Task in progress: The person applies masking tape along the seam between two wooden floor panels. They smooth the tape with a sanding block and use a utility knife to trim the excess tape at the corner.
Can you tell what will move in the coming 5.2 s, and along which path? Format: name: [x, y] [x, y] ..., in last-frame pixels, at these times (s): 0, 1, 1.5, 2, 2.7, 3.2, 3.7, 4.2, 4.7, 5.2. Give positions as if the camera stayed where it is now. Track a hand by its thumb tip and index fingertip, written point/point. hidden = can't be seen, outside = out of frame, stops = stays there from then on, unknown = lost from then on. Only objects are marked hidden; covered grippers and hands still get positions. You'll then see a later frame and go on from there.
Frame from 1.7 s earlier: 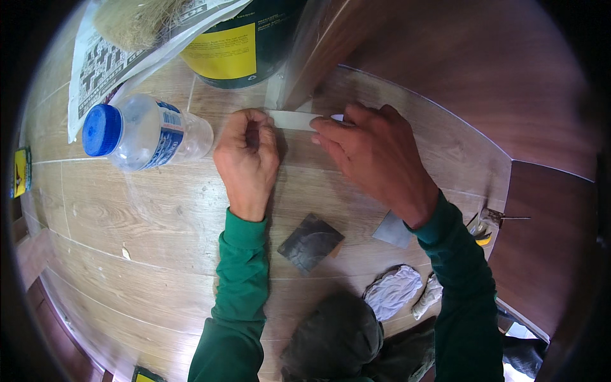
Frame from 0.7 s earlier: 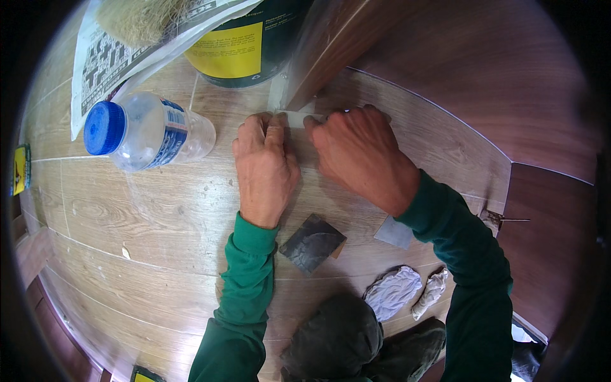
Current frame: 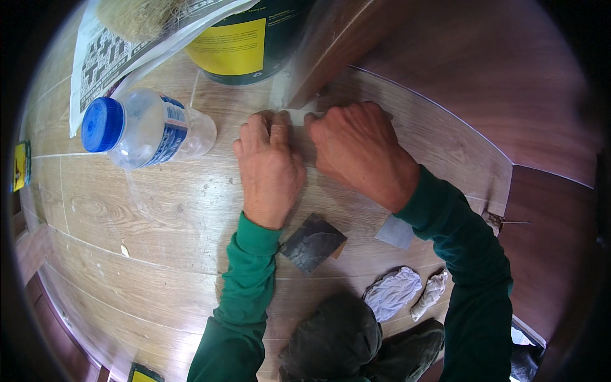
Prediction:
masking tape roll: hidden hidden hidden [347, 125] [373, 131] [386, 128] stops
grey metal scraper plate: [395, 231] [395, 231] [395, 231] [395, 231] [395, 231] [395, 231] [395, 225] [399, 225] [357, 198] [289, 159]
left hand: [287, 147]/[285, 113] [286, 144]/[276, 114] [291, 150]/[291, 118] [313, 151]/[311, 115] [319, 151]/[312, 115] [324, 153]/[321, 120] [275, 129]/[270, 128] [290, 134]/[284, 123] [331, 181]/[332, 178] [284, 153]/[288, 149]
right hand: [322, 141]/[323, 132] [319, 143]/[323, 138] [326, 139]/[325, 129] [369, 140]/[353, 92] [380, 149]/[394, 134] [406, 181]/[433, 140] [387, 247]/[413, 212] [393, 240]/[424, 209] [368, 204]/[376, 193] [403, 163]/[427, 138]

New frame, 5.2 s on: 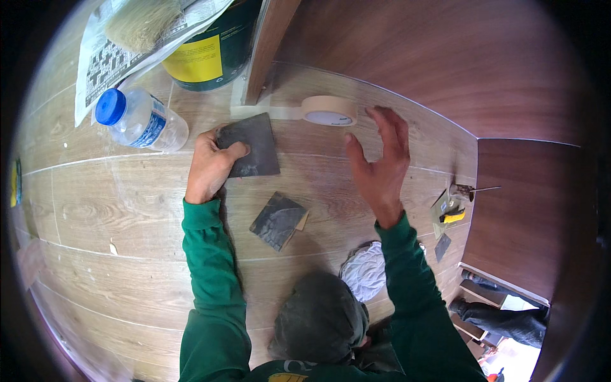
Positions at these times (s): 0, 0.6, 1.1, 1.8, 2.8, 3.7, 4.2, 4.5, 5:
masking tape roll: [329, 111] [331, 117] [323, 132] [295, 161] [396, 214] [393, 212] [397, 211] [412, 231] [404, 224]
grey metal scraper plate: [250, 146] [254, 132] [248, 132] [256, 127] [225, 151] [303, 163] stops
left hand: [247, 143]/[250, 140] [251, 136]/[248, 130] [245, 130]/[240, 131] [252, 130]/[249, 130] [206, 145]/[213, 125] [260, 124]/[258, 126] [303, 139]/[289, 143] [312, 156]/[299, 162] [309, 160]/[294, 173]
right hand: [349, 136]/[365, 111] [331, 124]/[341, 109] [318, 142]/[330, 124] [291, 200]/[286, 186] [280, 151]/[294, 122] [372, 227]/[385, 215] [375, 223]/[385, 215] [388, 241]/[397, 235] [429, 247]/[438, 239]

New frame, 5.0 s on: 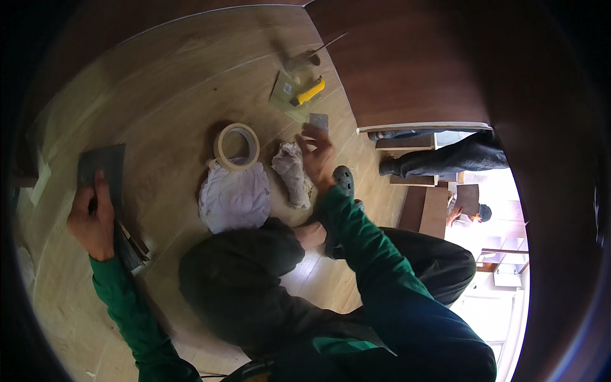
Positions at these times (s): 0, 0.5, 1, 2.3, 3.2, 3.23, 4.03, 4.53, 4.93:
grey metal scraper plate: [102, 172] [98, 185] [81, 212] [102, 177] [107, 178] [110, 175] [103, 165] [104, 172] [104, 172]
stained beige rag: [291, 174] [291, 174] [291, 174] [294, 66] [138, 132] [148, 112] [112, 135] [208, 207] [204, 212]
small can with a stick in it: [305, 61] [304, 62] [309, 47] hidden [308, 47] stops
left hand: [96, 176]/[97, 197] [87, 193]/[91, 214] [61, 232]/[59, 228] [91, 175]/[92, 200] [96, 177]/[98, 203] [98, 175]/[99, 201] [104, 163]/[101, 192] [95, 162]/[97, 191] [94, 161]/[96, 190]
right hand: [296, 139]/[302, 126] [297, 67]/[305, 64] [303, 50]/[311, 47] [294, 48]/[298, 33] [167, 102]/[146, 101] [177, 99]/[156, 94] [127, 125]/[107, 123] [222, 183]/[216, 163] [234, 155]/[236, 144]

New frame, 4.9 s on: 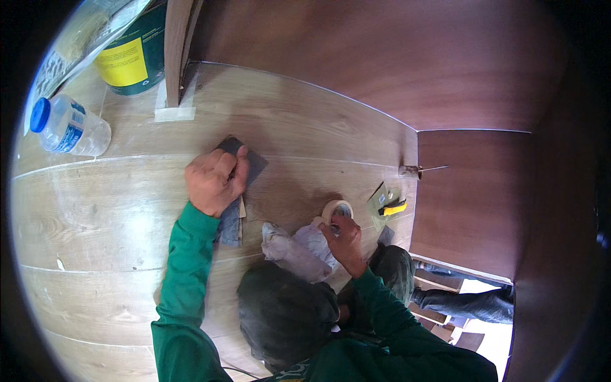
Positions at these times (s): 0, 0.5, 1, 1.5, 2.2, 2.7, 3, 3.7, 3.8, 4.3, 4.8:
masking tape roll: [337, 215] [307, 170] [276, 178] [263, 170] [247, 124] [338, 158] [331, 154] [334, 161] [338, 163] [341, 167] [343, 167]
left hand: [243, 150]/[229, 170] [249, 161]/[240, 162] [268, 186]/[264, 169] [260, 193]/[257, 182] [247, 172]/[236, 165] [340, 174]/[328, 168] [333, 173]/[323, 162] [339, 176]/[329, 166] [343, 177]/[336, 169] [343, 181]/[339, 171] [348, 178]/[342, 171]
right hand: [326, 225]/[332, 218] [310, 196]/[310, 182] [291, 171]/[280, 172] [292, 164]/[287, 169] [281, 151]/[287, 141] [359, 135]/[363, 132] [351, 117]/[365, 112] [405, 200]/[407, 194] [410, 196]/[415, 191] [397, 176]/[409, 168] [400, 202]/[407, 194]

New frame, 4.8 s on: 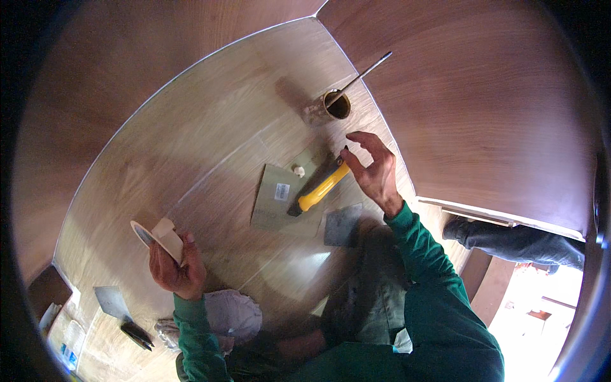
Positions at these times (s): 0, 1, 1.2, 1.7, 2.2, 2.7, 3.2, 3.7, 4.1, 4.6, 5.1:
masking tape roll: [158, 242] [159, 227] stops
yellow utility knife: [321, 187] [337, 213] [383, 189] [384, 115] [340, 33] [335, 30] stops
left hand: [183, 237]/[174, 230] [191, 216]/[171, 212] [189, 216]/[169, 213] [186, 216]/[166, 212] [186, 219]/[166, 212] [187, 220]/[167, 213] [186, 220]/[167, 212] [186, 219]/[165, 212] [188, 220]/[169, 213] stops
right hand: [343, 155]/[349, 134] [351, 210]/[345, 196] [385, 189]/[385, 183] [390, 112]/[380, 101] [336, 40]/[347, 33] [330, 36]/[343, 30] [329, 38]/[343, 32] stops

